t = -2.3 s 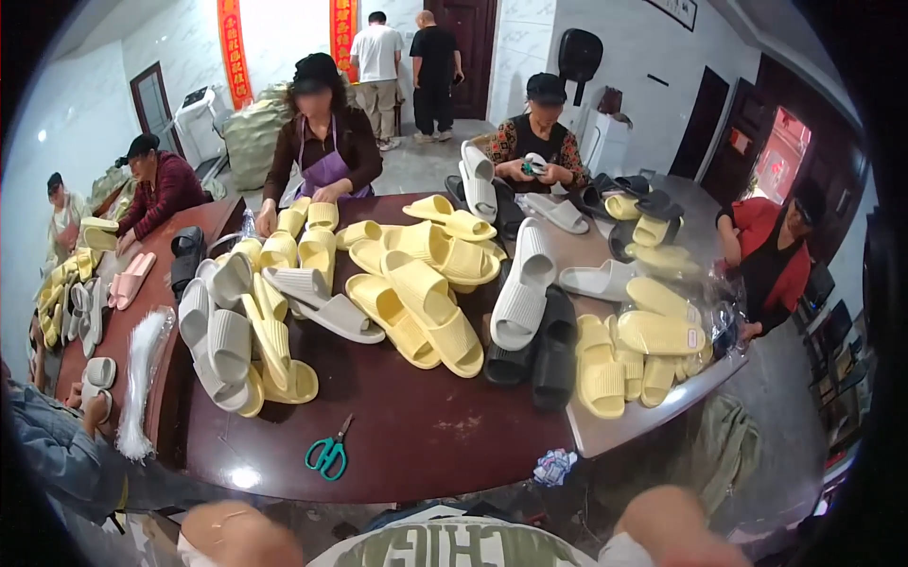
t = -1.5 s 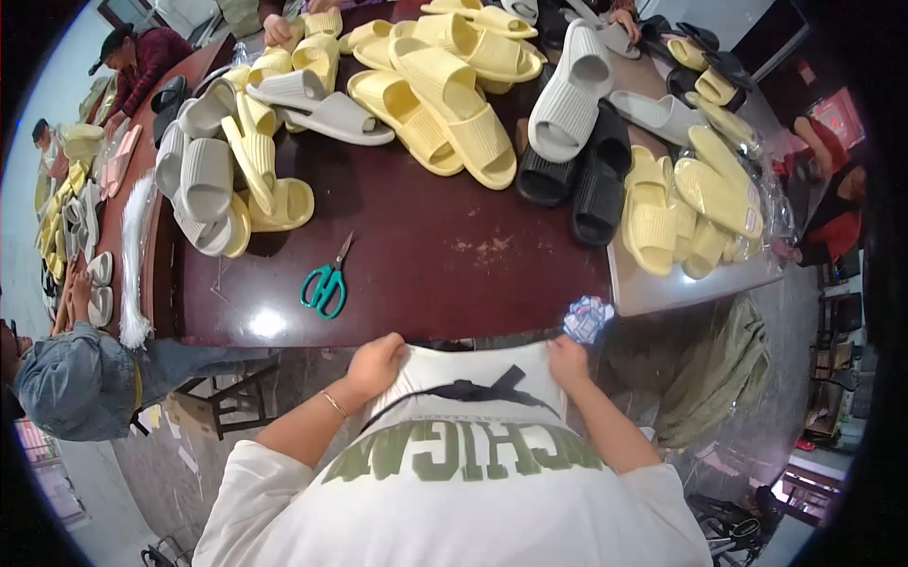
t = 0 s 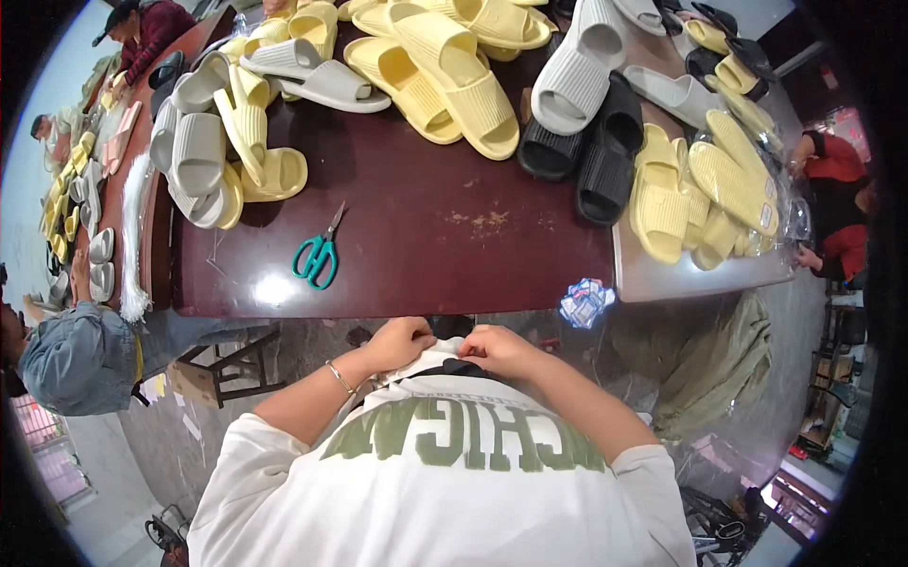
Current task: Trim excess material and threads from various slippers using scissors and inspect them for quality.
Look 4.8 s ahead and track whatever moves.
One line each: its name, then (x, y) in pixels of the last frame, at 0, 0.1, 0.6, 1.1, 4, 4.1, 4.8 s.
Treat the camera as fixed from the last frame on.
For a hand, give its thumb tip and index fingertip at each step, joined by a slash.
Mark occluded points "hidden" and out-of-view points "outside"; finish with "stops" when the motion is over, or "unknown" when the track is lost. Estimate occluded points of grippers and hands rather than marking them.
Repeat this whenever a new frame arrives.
pair of yellow slippers: (457, 82) (457, 82) (457, 82) (457, 82) (457, 82) (457, 82) (495, 66)
yellow ribbed slipper: (399, 91) (399, 91) (399, 91) (399, 91) (399, 91) (399, 91) (444, 86)
left hand: (432, 343)/(426, 339) (435, 335)/(429, 331) (439, 319)/(435, 316) (224, 180)/(216, 114) (382, 381)/(380, 370) (391, 381)/(389, 370) (408, 356)/(406, 344)
right hand: (464, 361)/(461, 355) (462, 362)/(458, 354) (470, 345)/(471, 343) (604, 269)/(609, 237) (486, 444)/(477, 500) (467, 217)/(455, 190) (468, 38)/(481, 27)

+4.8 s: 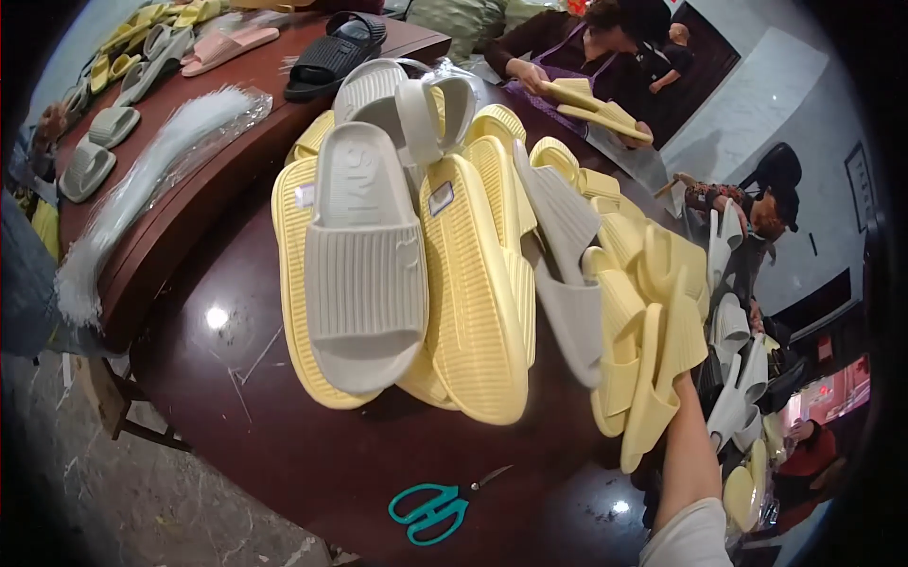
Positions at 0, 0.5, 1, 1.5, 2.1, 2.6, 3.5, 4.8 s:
teal-handled scissors: (440, 507) (440, 507) (440, 507) (440, 507) (440, 507) (511, 516) (587, 554) outside
grey ribbed slipper: (738, 397) (738, 397) (738, 397) (738, 397) (738, 397) (738, 397) (738, 397) (686, 431)
pair of yellow slippers: (661, 354) (580, 381) (524, 384) (533, 415) (226, 242) (248, 257) stops
yellow ribbed slipper: (616, 347) (519, 316) (516, 461) stops
pair of grey slippers: (565, 262) (466, 230) (447, 257) stops
left hand: (367, 533)/(368, 520) (363, 521)/(366, 505) (354, 512)/(360, 496) (357, 546)/(356, 533) (195, 328)/(163, 264) (372, 418)/(385, 396) (505, 372)/(501, 365) (687, 444)/(680, 407)
right hand: (657, 310)/(664, 301) (585, 333)/(598, 303) (576, 348)/(590, 311) (566, 457)/(560, 420) (419, 455)/(425, 407) (489, 542)/(507, 527) (562, 564)/(594, 546) outside/(673, 557)

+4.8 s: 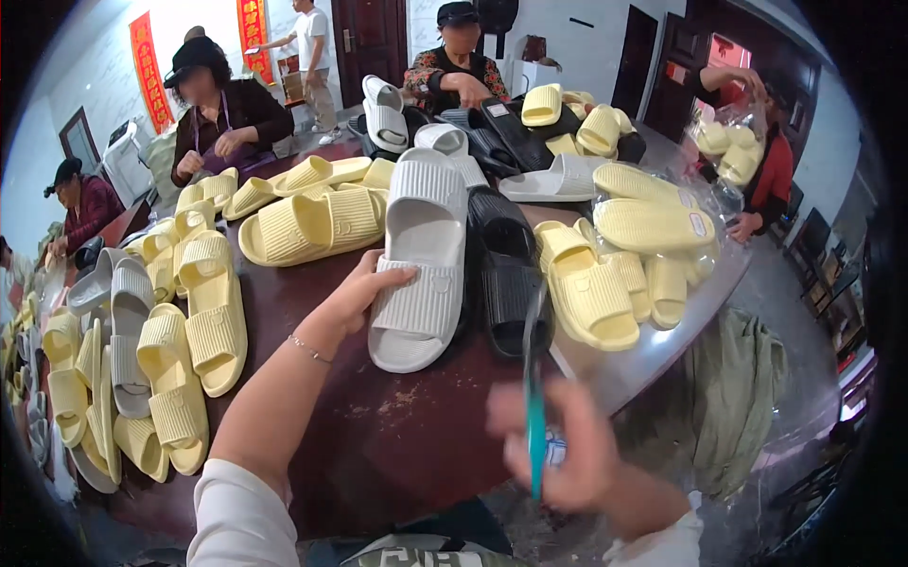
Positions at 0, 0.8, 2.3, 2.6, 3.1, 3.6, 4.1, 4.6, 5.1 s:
teal-handled scissors: (535, 404) (387, 336) (391, 480) (418, 440) (401, 443) stops
grey ribbed slipper: (420, 262) (258, 328) (319, 511) (291, 525) (288, 521) (287, 513) (315, 512) (309, 492) (308, 454)
grey ribbed slipper: hidden hidden (269, 414) (246, 409) (236, 387) (234, 390) (273, 396) (306, 390) (396, 331)
blue-and-white size sticker: hidden hidden (324, 451) (309, 464) (328, 469) hidden hidden hidden hidden
left hand: (414, 271)/(401, 252) (254, 366)/(254, 335) (260, 455)/(211, 407) (251, 451)/(181, 391) (274, 468)/(177, 403) (249, 450)/(167, 398) (270, 432)/(202, 379) (326, 477)/(239, 397) (296, 488)/(270, 410)
right hand: (508, 435)/(519, 387) (383, 348)/(405, 330) (391, 507)/(397, 472) (426, 458)/(435, 430) (343, 459)/(345, 449) (435, 551)/(448, 550) (580, 440)/(587, 434) (373, 510)/(349, 465) (423, 425)/(431, 379)

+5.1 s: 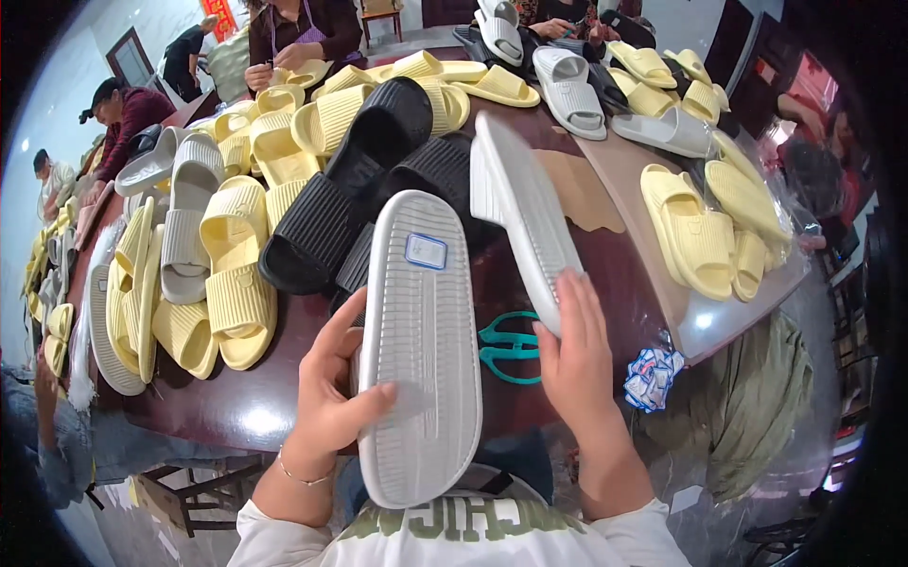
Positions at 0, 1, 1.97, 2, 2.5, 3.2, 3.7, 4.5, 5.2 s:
teal-handled scissors: (508, 347) (508, 347) (508, 347) (508, 347) (508, 347) (508, 347) (508, 347) (513, 358) (556, 324)
grey ribbed slipper: (420, 347) (449, 336) (428, 332) (428, 331) (425, 354) (392, 416) (163, 385) hidden hidden
grey ribbed slipper: (528, 220) (545, 235) (545, 235) (545, 235) (537, 227) (438, 274) (106, 242) (88, 241) hidden
black ribbed slipper: (437, 177) (437, 177) (437, 177) (437, 177) (437, 177) (437, 177) (437, 177) (411, 212) (442, 182)
blue-and-white size sticker: (426, 251) (505, 415) hidden hidden hidden hidden hidden hidden hidden
left hand: (397, 391)/(369, 293) (415, 397)/(403, 296) (394, 362)/(362, 270) (394, 361)/(360, 270) (405, 385)/(390, 300) (409, 360)/(353, 297) (108, 315)/(65, 284) (435, 307)/(429, 248) (372, 320)/(368, 327)
right hand: (539, 328)/(565, 275) (540, 427)/(554, 421) (667, 354)/(681, 362) (674, 346)/(687, 354) (572, 317)/(589, 264) (470, 435)/(471, 389) (518, 383)/(512, 350) (531, 378)/(530, 351) (518, 352)/(526, 330)

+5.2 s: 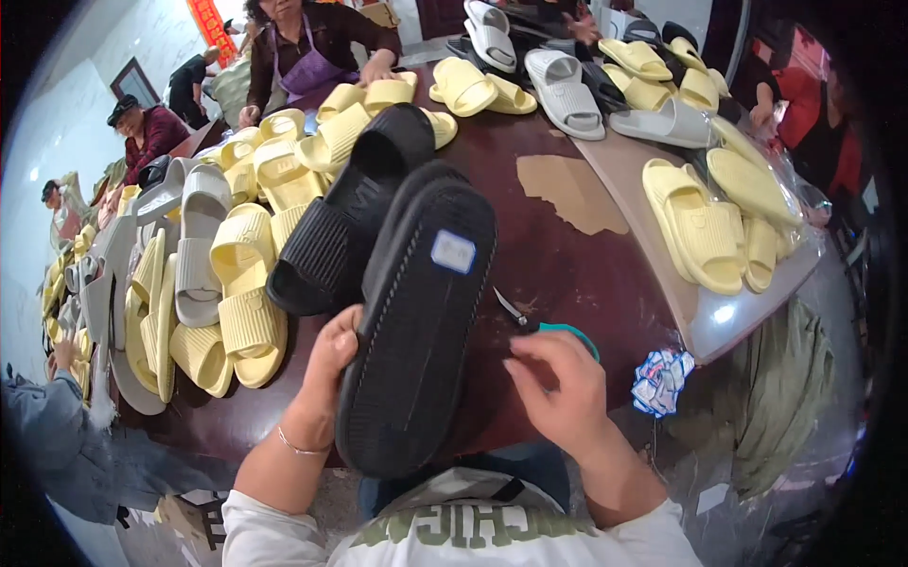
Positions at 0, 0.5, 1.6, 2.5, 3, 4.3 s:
black ribbed slipper: (411, 206) (440, 252) (529, 361) (414, 357) (367, 353) (367, 353)
black ribbed slipper: (420, 329) (443, 357) (499, 444) (515, 354) (512, 261) (554, 400)
blue-and-white size sticker: (453, 251) (485, 310) hidden hidden hidden hidden
blue-and-white size sticker: hidden hidden hidden (434, 359) (463, 363) hidden
left hand: (365, 337)/(367, 344) (389, 395)/(368, 380) (423, 477)/(406, 422) (414, 376)/(386, 288) (441, 400)/(411, 372) (435, 453)/(431, 406)
right hand: (516, 363)/(522, 341) (501, 318)/(512, 307) (641, 352)/(660, 316) (672, 351)/(682, 300) (485, 366)/(496, 350) (691, 374)/(710, 352)

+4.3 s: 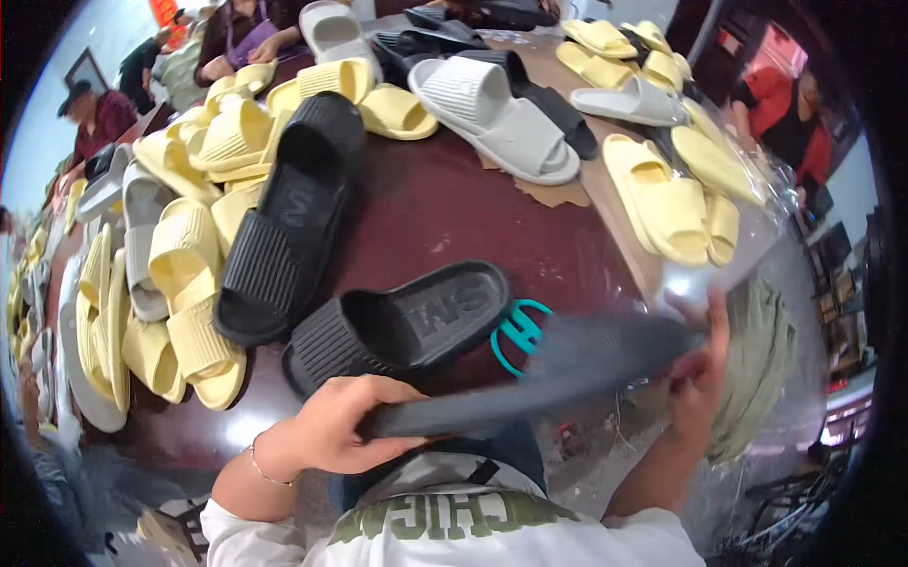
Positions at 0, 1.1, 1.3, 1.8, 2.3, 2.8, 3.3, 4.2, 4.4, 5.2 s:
teal-handled scissors: (518, 337) (518, 337) (518, 337) (518, 337) (504, 319) (513, 323) (519, 310) (537, 303) (540, 303) (547, 312)
black ribbed slipper: (397, 329) (431, 401) (429, 394) (109, 210) (55, 264) (65, 237) stops
black ribbed slipper: (539, 380) (456, 354) (443, 348) (157, 209) (66, 253) (76, 227) stops
pair of black slippers: (288, 220) (288, 220) (288, 220) (288, 220) (288, 220) (300, 213) (324, 243) (392, 284) (387, 280) (345, 324)
left hand: (412, 444)/(404, 394) (382, 421)/(395, 349) (376, 419)/(399, 358) (153, 342)/(138, 273) (45, 266)/(59, 250) (269, 245)/(236, 191) (294, 242)/(286, 217) (379, 401)/(376, 329) (361, 391)/(354, 331) (310, 385)/(323, 320)
right hand: (668, 347)/(686, 325) (574, 331)/(589, 338) (541, 336)/(563, 333) (541, 340)/(557, 291) (517, 358)/(521, 321) (532, 341)/(530, 314) (539, 330)/(544, 305) (531, 311)/(548, 288) (551, 315)/(562, 286) (404, 345)/(386, 313)

